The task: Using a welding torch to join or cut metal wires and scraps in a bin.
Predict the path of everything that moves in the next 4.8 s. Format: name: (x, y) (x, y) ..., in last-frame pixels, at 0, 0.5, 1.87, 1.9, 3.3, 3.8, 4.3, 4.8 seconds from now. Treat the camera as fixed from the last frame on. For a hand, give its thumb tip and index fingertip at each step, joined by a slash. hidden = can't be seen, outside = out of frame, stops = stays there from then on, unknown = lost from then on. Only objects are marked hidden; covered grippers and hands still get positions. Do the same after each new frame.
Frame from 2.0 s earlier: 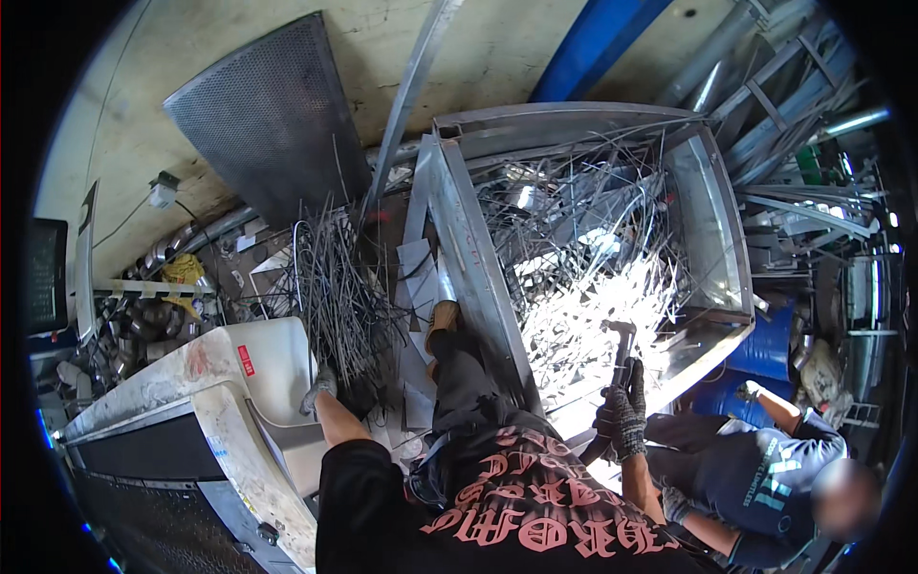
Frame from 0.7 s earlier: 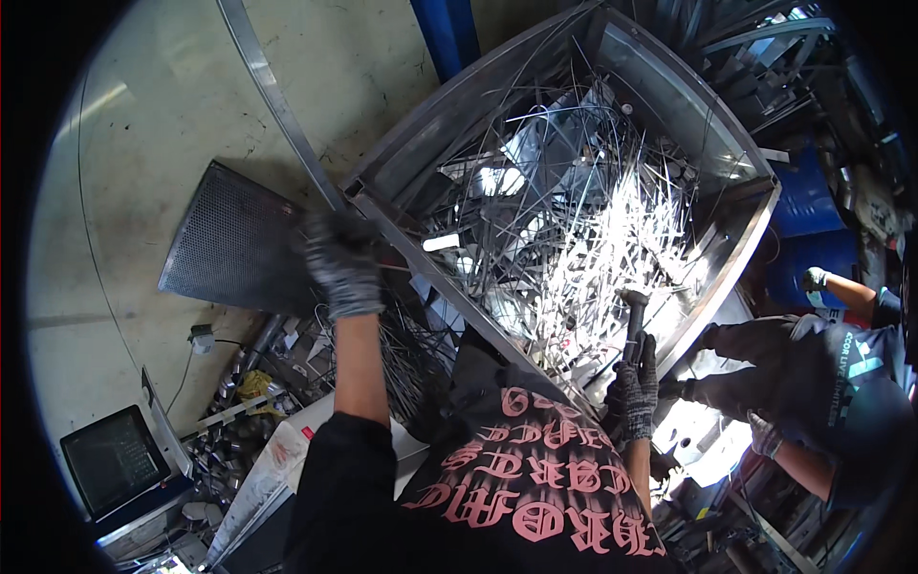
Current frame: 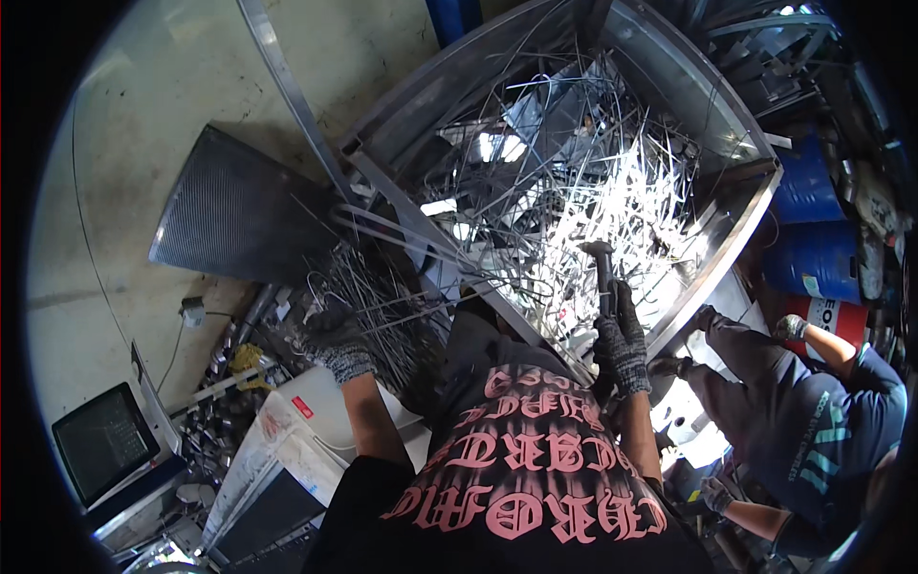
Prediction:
black cutting torch: (607, 290) (570, 299) (570, 303) (570, 303) (583, 300) (561, 305) (594, 301) (600, 305)
long bent metal wire: (466, 277) (468, 290) (481, 294) (481, 295) (487, 291) (474, 299) (455, 310) (472, 264)
left hand: (294, 314)/(314, 323) (322, 330)/(339, 335) (346, 313)/(360, 324) (346, 313)/(360, 323) (352, 320)/(364, 317) (348, 325)/(361, 321) (302, 336)/(319, 340) (317, 259)/(332, 265)
right hand: (603, 321)/(624, 287) (571, 319)/(578, 289) (571, 313)/(574, 289) (571, 313)/(574, 289) (579, 321)/(589, 293) (564, 327)/(569, 297) (592, 321)/(604, 292) (601, 320)/(614, 296)

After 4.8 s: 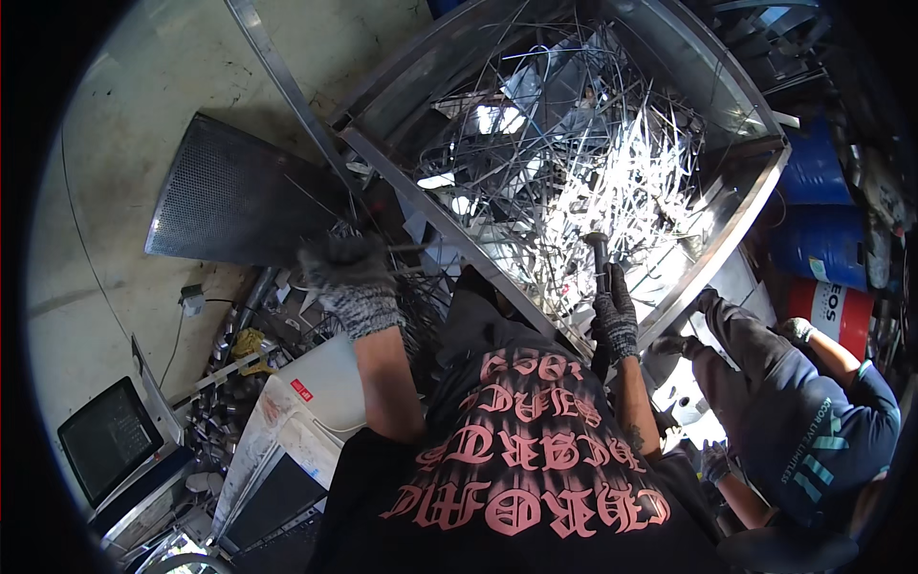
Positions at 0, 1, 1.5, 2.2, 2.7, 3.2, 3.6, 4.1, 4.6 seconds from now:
black cutting torch: (602, 280) (623, 282) (620, 284) (619, 283) (636, 315) (621, 319) (609, 296) (605, 279) (604, 269)
long bent metal wire: (466, 240) (391, 162) (281, 204) (355, 287) hidden hidden hidden hidden hidden
hooked metal wire: hidden hidden hidden hidden hidden (476, 129) (403, 146) (313, 302) (313, 283)
left hand: (304, 242)/(319, 248) (206, 264)/(222, 228) (211, 354)/(206, 331) (378, 312)/(374, 302) (445, 142)/(425, 144) (434, 135)/(437, 127) (373, 165)/(359, 147) (347, 345)/(329, 350) (385, 254)/(371, 248)
right hand: (603, 296)/(616, 271) (618, 306)/(637, 279) (615, 302)/(635, 277) (615, 303)/(636, 273) (627, 341)/(649, 317) (611, 342)/(638, 318) (604, 317)/(626, 291) (602, 306)/(622, 273) (603, 295)/(622, 259)

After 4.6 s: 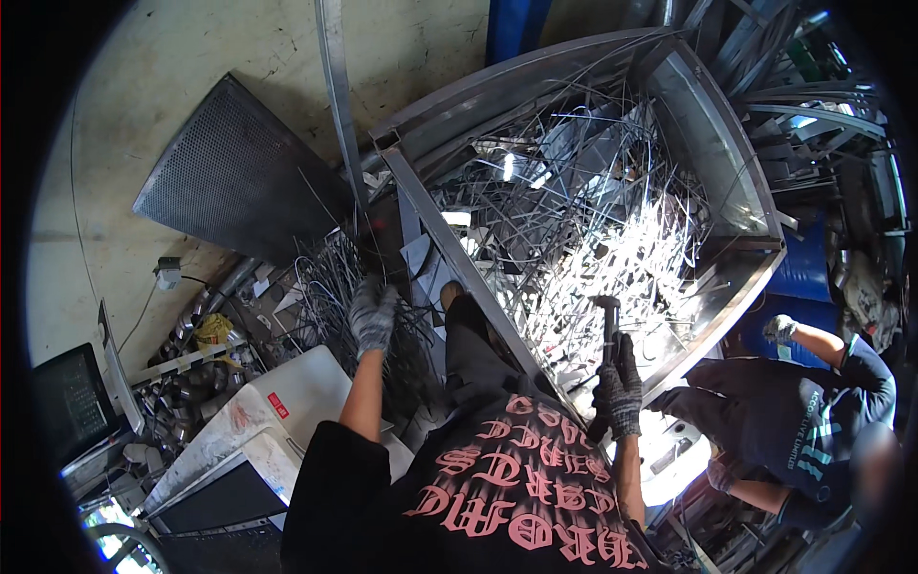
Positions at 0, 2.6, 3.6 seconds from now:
black cutting torch: (610, 344) (519, 181) (494, 190)
left hand: (395, 289)/(378, 278) (540, 298)/(537, 281) (539, 305)/(537, 288)
right hand: (606, 368)/(626, 338) (523, 196)/(524, 167) (500, 207)/(501, 180)

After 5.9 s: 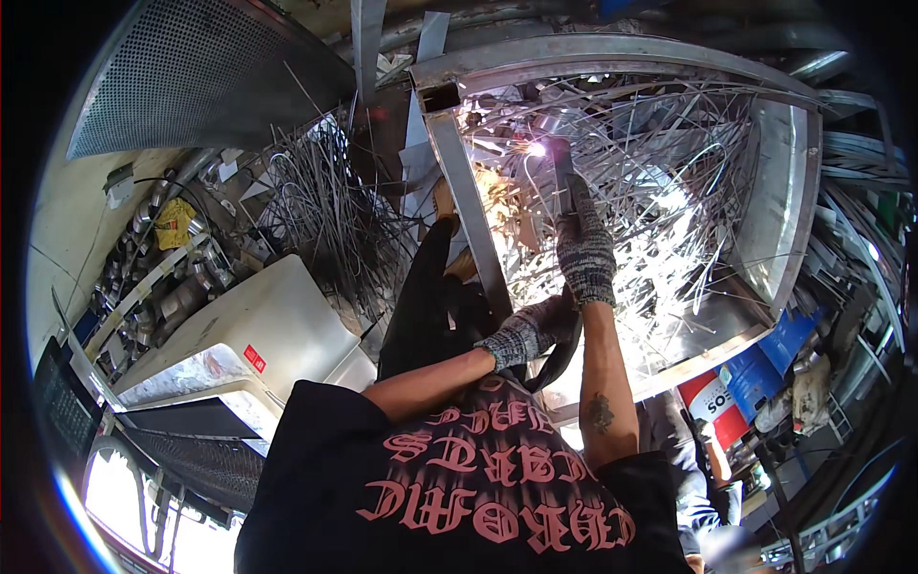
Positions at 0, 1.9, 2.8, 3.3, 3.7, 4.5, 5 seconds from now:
black cutting torch: (565, 192) (564, 190) (570, 192) (651, 274) (633, 364) (594, 375) (584, 369)
thin metal rod: hidden hidden hidden hidden hidden (589, 155) (484, 124)
left hand: (560, 334)/(570, 302) (565, 331)/(570, 302) (564, 330)/(569, 303) (545, 255)/(533, 247) (581, 208)/(573, 180) (529, 158)/(529, 148) (423, 109)/(421, 100)
right hand: (570, 218)/(578, 179) (567, 216)/(577, 179) (575, 217)/(584, 181) (633, 303)/(665, 283) (613, 383)/(640, 377) (574, 394)/(600, 391) (566, 383)/(593, 374)

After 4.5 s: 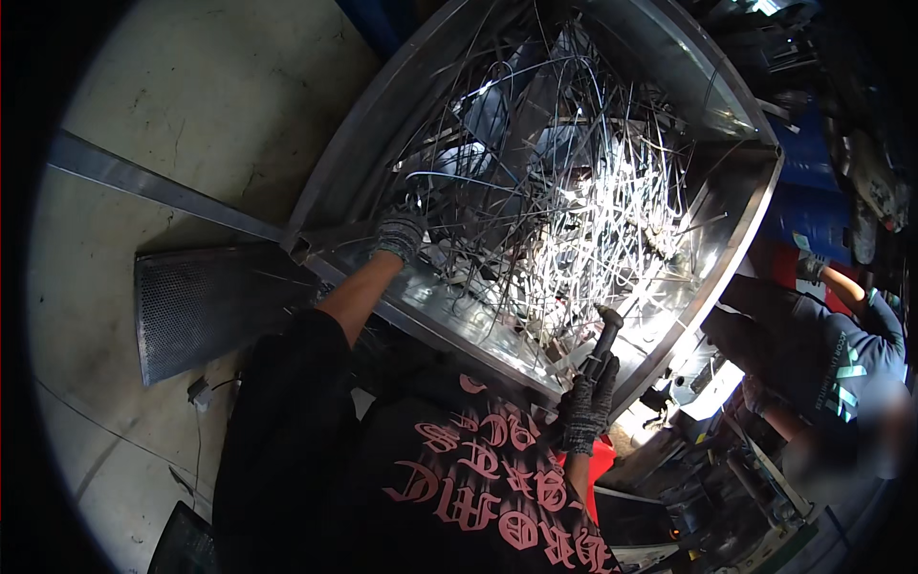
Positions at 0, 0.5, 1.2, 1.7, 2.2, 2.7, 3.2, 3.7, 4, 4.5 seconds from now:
black cutting torch: (598, 352) (589, 351) (616, 308) (594, 357) (583, 386) (578, 397) (584, 383) (551, 336) (469, 297) (428, 289)
thin metal rod: (466, 179) (355, 235) (294, 345) hidden hidden hidden hidden hidden hidden hidden
hooked metal wire: hidden hidden hidden hidden hidden hidden (493, 231) (418, 255) (421, 293) (405, 283)
left hand: (422, 222)/(422, 214) (310, 259)/(311, 253) (334, 415)/(334, 409) (351, 360)/(345, 356) (473, 225)/(460, 206) (506, 207)/(507, 173) (457, 232)/(449, 227) (371, 294)/(361, 281) (380, 298)/(384, 295) (393, 287)/(396, 287)
right hand: (585, 381)/(618, 362) (577, 375)/(604, 350) (610, 341)/(637, 303) (591, 381)/(615, 347) (569, 408)/(600, 389) (567, 418)/(601, 404) (566, 404)/(601, 389) (553, 362)/(572, 331) (480, 327)/(477, 285) (441, 304)/(427, 271)

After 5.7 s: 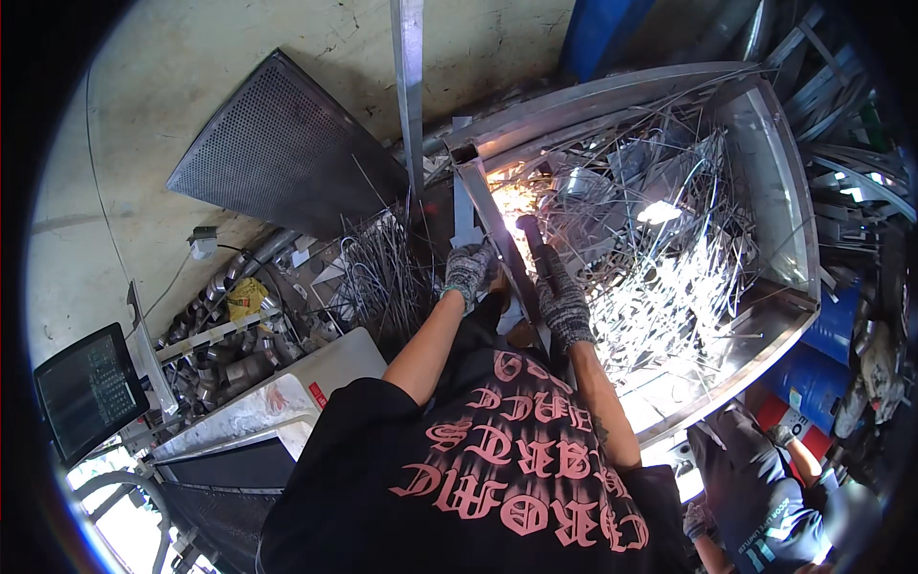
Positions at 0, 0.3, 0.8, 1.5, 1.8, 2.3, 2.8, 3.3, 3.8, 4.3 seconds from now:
black cutting torch: (539, 258) (550, 259) (662, 325) (638, 298) (629, 316) (656, 383) (649, 406) (644, 419) (667, 380) (654, 397)
hooked metal wire: (509, 244) (509, 255) (448, 245) (337, 348) (350, 309) (348, 276) hidden hidden hidden hidden
looped metal wire: hidden hidden hidden hidden hidden hidden (577, 210) (556, 201) (374, 234) (367, 290)
left hand: (490, 250)/(493, 256) (477, 247)/(478, 249) (332, 218)/(346, 220) (355, 379)/(362, 368) (383, 353)/(387, 347) (546, 244)/(544, 240) (583, 219)/(577, 220) (555, 210)/(558, 220) (357, 332)/(354, 329) (420, 318)/(415, 317)
right hand: (539, 281)/(546, 248) (550, 288)/(562, 256) (643, 346)/(676, 330) (633, 326)/(659, 297) (623, 341)/(649, 311) (640, 401)/(671, 392) (628, 420)/(659, 414) (625, 427)/(655, 423) (653, 389)/(675, 377) (641, 411)/(668, 397)

